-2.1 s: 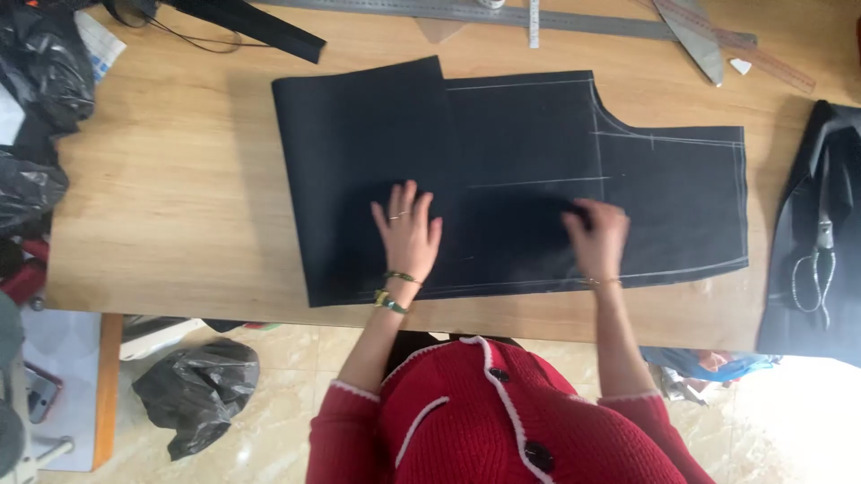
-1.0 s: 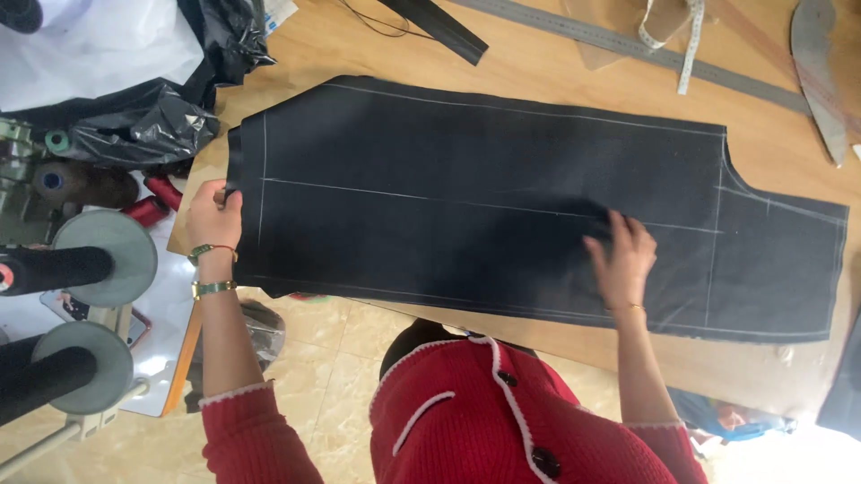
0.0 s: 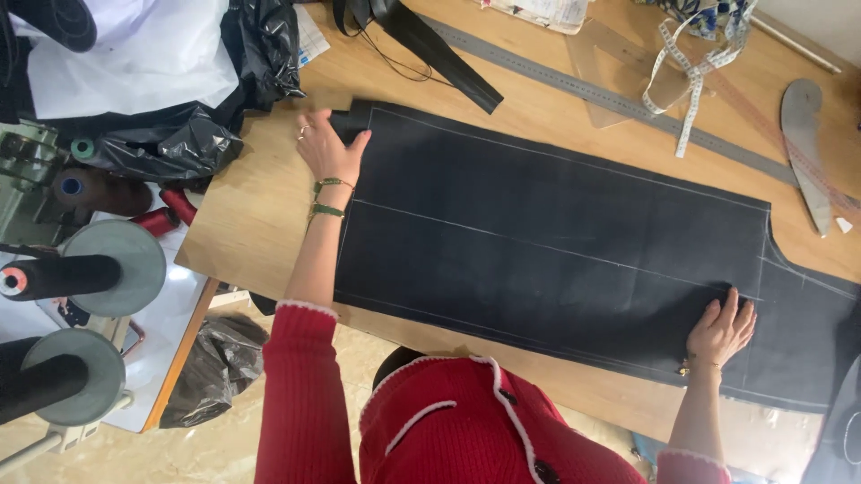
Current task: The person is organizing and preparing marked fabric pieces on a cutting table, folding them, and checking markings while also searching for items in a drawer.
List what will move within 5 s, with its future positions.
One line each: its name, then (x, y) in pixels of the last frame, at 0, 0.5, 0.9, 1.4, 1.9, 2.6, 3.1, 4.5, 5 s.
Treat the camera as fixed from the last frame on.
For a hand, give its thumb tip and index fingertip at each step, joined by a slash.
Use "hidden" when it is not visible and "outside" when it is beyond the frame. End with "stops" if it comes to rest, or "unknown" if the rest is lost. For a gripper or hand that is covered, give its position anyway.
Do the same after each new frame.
black chalk-marked trouser panel: (572, 253) (570, 250) (564, 246) (562, 248) (562, 248) (562, 248) (571, 249) (503, 233) (515, 237)
left hand: (366, 131)/(330, 116) (345, 161)/(360, 149) (351, 125)/(322, 95) (412, 178)/(377, 144) (406, 170)/(371, 137) (456, 306)/(459, 295) (330, 199)/(306, 186) unknown
right hand: (717, 301)/(735, 287) (706, 295)/(728, 283) (692, 291)/(713, 280) (719, 305)/(738, 299) (712, 306)/(733, 299) (714, 303)/(735, 296) (719, 303)/(742, 297) (770, 387)/(794, 387) (776, 385)/(809, 390)

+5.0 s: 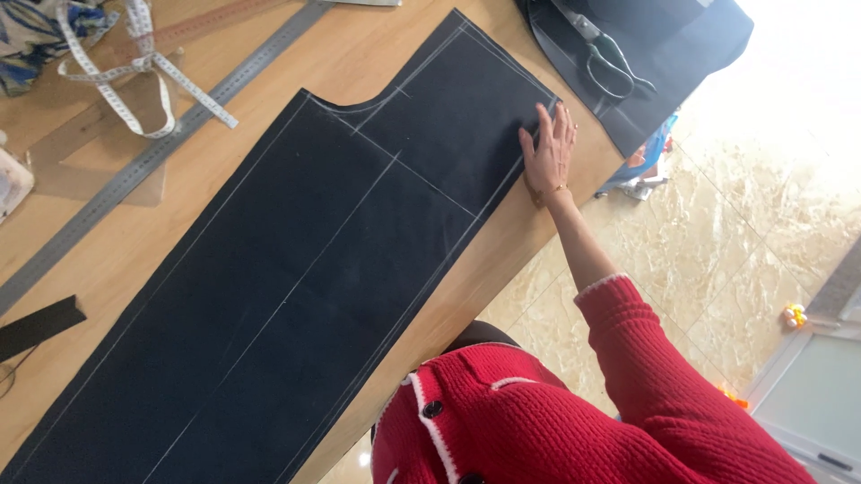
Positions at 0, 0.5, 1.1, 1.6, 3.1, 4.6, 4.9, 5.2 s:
black chalk-marked trouser panel: (296, 276) (307, 283) (296, 288) (348, 210) (282, 288) (282, 272) (281, 281) (281, 281)
right hand: (522, 128)/(538, 104) (520, 115)/(525, 93) (509, 116)/(513, 94) (506, 85)/(515, 60) (340, 275)/(325, 258) (305, 328)/(307, 324) (272, 349)/(277, 348) (212, 406)/(223, 397)

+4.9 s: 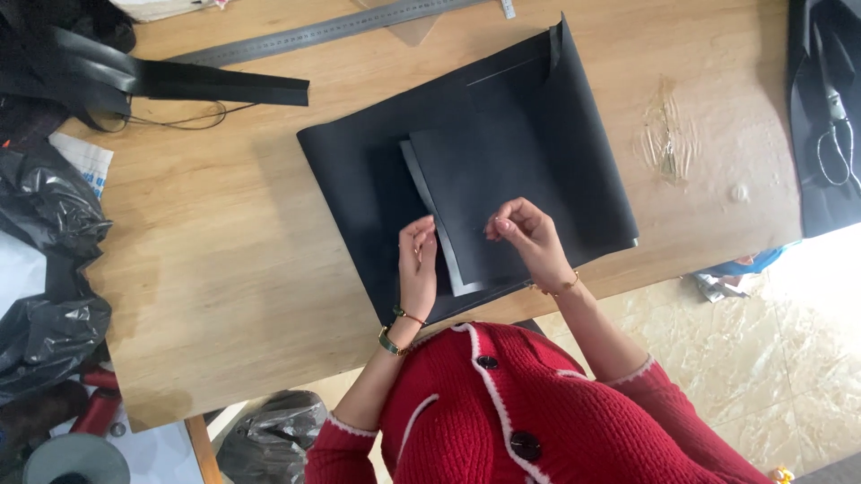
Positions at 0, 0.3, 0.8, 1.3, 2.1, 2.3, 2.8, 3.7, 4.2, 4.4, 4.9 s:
black chalk-marked trouser panel: (474, 172) (474, 172) (474, 172) (474, 172) (474, 172) (476, 176) (488, 168) (448, 180) (421, 192) (448, 189) (499, 59)
left hand: (429, 237)/(430, 226) (447, 247)/(453, 229) (291, 375)/(282, 370) (414, 266)/(390, 257) (230, 438)/(193, 453) (247, 367)/(222, 370) (385, 209)/(355, 200) (391, 203)/(390, 204) (400, 193)/(415, 191) (426, 192)/(432, 183) (342, 194)/(325, 177)
right hand: (495, 218)/(494, 221) (445, 233)/(448, 233) (509, 196)/(500, 188) (501, 218)/(497, 207) (498, 220)/(498, 207) (537, 194)/(542, 177) (600, 176)/(612, 158) (482, 188)/(496, 159) (440, 228)/(437, 178) (459, 220)/(460, 194) (520, 24)/(512, 26)

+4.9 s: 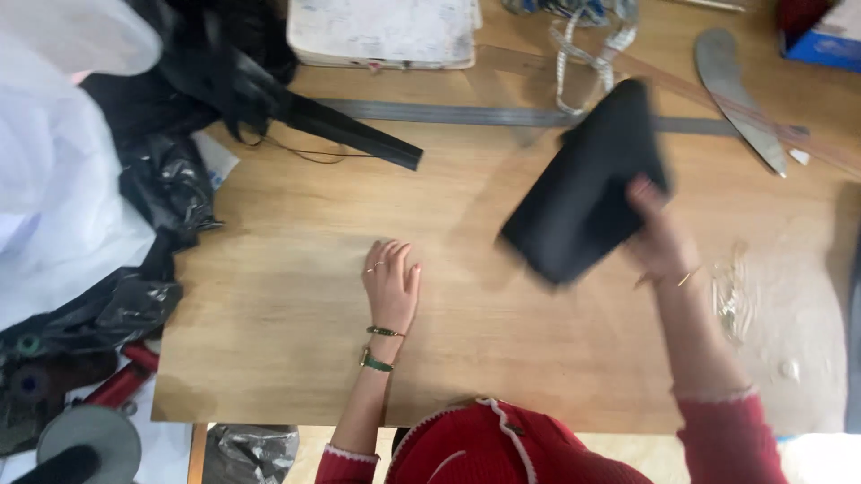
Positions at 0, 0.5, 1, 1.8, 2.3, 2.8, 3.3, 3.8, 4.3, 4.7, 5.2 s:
black chalk-marked trouser panel: (589, 186) (644, 19) stops
bunch of black fabric scrap strips: (276, 101) (276, 101) (276, 101) (331, 100) (471, 262) (406, 340) (286, 410) hidden hidden hidden hidden
left hand: (418, 262)/(410, 243) (325, 198)/(271, 183) (436, 202)/(432, 203) (384, 129)/(378, 133) (429, 313)/(418, 295) (363, 402)/(367, 390) (271, 432)/(263, 423) (424, 440)/(420, 435) (554, 382)/(568, 337) (654, 348)/(652, 295) (597, 210)/(562, 178)
right hand: (630, 178)/(619, 173) (523, 201)/(564, 158) (535, 279)/(550, 248) (535, 272)/(544, 244) (476, 310)/(479, 277) (491, 334)/(484, 319) (506, 344)/(497, 326) (625, 356)/(641, 335) (791, 391)/(835, 385) outside outside

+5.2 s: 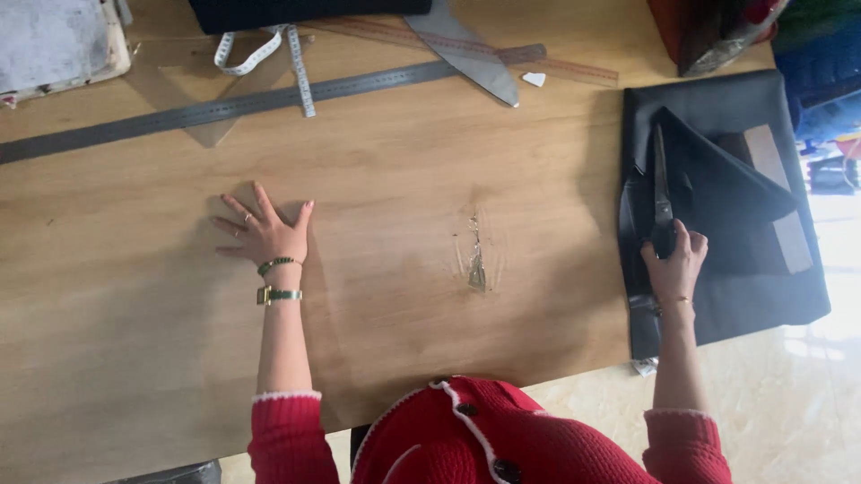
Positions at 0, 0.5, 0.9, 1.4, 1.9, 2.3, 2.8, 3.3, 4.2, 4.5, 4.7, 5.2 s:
large tailor's scissors: (662, 208) (528, 215) (428, 143) (420, 65) (417, 78) stops
black fabric piece with narrow curved extension: (720, 215) (720, 215) (720, 215) (720, 215) (712, 224) (696, 220) (687, 230) (678, 217) (379, 265) (366, 271) (353, 291) (227, 155)
rectangular brown weight block: (770, 198) (770, 198) (770, 198) (770, 198) (770, 198) (770, 198) (751, 190) (717, 198) (665, 242) (654, 258) stops
left hand: (308, 207)/(254, 185) (289, 148)/(232, 125) (275, 144)/(230, 118) (282, 138)/(230, 119) (322, 174)/(286, 153) (375, 222)/(344, 186) (604, 239)/(601, 254) (625, 244)/(603, 252) (228, 298)/(235, 291) (280, 419)/(264, 408) (241, 430)/(259, 413) (72, 195)/(5, 174)
right hand: (646, 244)/(678, 218) (545, 258)/(548, 216) (455, 162)/(443, 133) (456, 108)/(457, 72) (706, 215)/(718, 212) (662, 182)/(691, 156) (720, 228)/(784, 214) (681, 241)/(742, 227) (630, 274)/(689, 269) (500, 325)/(537, 287) (485, 340)/(494, 334) (415, 85)/(441, 35)

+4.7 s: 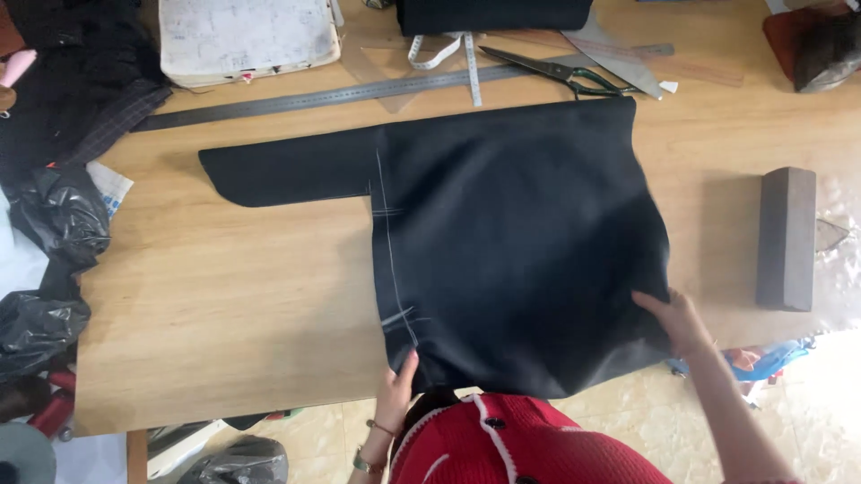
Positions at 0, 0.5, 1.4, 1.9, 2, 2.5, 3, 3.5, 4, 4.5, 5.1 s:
black fabric piece with narrow curved extension: (511, 242) (432, 112) (456, 178) (457, 210) (445, 181) (424, 101) (450, 150) (458, 176) (457, 188) (473, 185) (459, 180)
left hand: (414, 352)/(419, 346) (310, 135)/(269, 114) (306, 286)/(293, 287) (354, 300)/(340, 289) (346, 249)/(337, 241) (307, 136)/(299, 134) (329, 259)/(315, 256) (339, 279)/(330, 284) (343, 268)/(331, 280) (323, 228)/(316, 236) (342, 263)/(316, 257)
right hand: (632, 293)/(634, 294) (596, 63)/(636, 19) (666, 235)/(665, 226) (541, 246)/(558, 240) (520, 192)/(539, 187) (530, 91)/(541, 82) (614, 247)/(623, 238) (608, 252)/(617, 241) (621, 252)/(623, 244) (648, 192)/(655, 185) (606, 230)/(622, 222)

